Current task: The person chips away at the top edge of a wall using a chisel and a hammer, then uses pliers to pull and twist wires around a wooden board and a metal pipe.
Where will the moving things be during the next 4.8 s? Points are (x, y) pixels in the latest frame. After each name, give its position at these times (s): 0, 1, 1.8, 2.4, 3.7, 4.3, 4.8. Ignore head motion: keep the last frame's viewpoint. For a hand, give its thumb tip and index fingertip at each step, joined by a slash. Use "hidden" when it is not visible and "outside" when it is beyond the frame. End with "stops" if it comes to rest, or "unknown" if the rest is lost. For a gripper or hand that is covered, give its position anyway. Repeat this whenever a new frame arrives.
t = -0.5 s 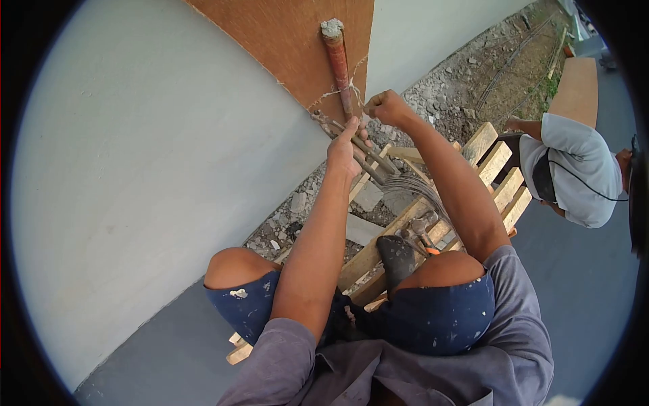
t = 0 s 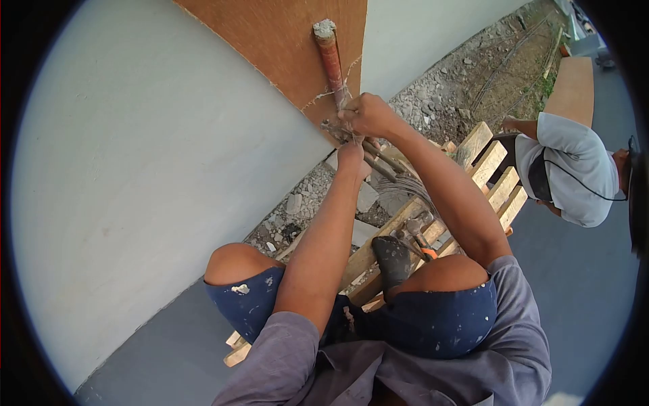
metal pincer pliers: (357, 149) (342, 138) (341, 162) (345, 137) (355, 140) (348, 127) (340, 137)
left hand: (358, 126)/(362, 129) (347, 115)/(352, 122) (334, 134)/(344, 137) (353, 116)/(357, 120) (359, 122)/(362, 134) (355, 101)/(361, 112) (345, 114)/(352, 118)
right hand: (352, 110)/(348, 105) (361, 103)/(357, 107) (361, 108)/(359, 110) (350, 111)/(352, 112) (351, 115)/(349, 110) (357, 112)/(350, 116) (363, 75)/(368, 77)

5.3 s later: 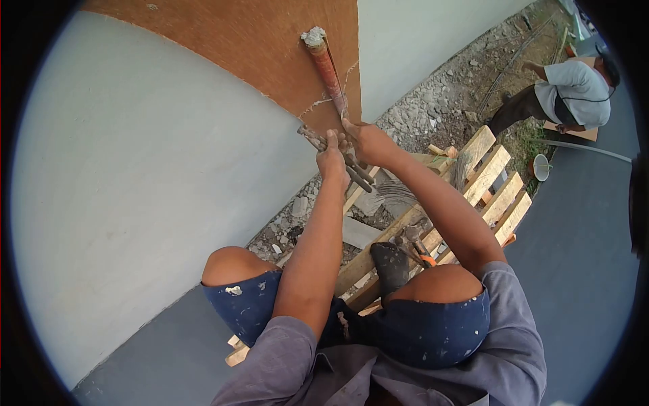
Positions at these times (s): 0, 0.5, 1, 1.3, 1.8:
metal pincer pliers: (336, 157) (333, 138) (340, 167) (325, 164) (309, 177)
thin twisted tie wire: (339, 99) (344, 98) (335, 113) (335, 113) (360, 78)
left hand: (333, 129)/(340, 133) (343, 119)/(344, 122) (335, 143)/(343, 144) (320, 134)/(328, 139) (309, 149)/(312, 153)
right hand: (351, 136)/(350, 128) (366, 104)/(362, 107) (345, 138)/(345, 137) (353, 131)/(352, 137) (422, 72)/(423, 67)

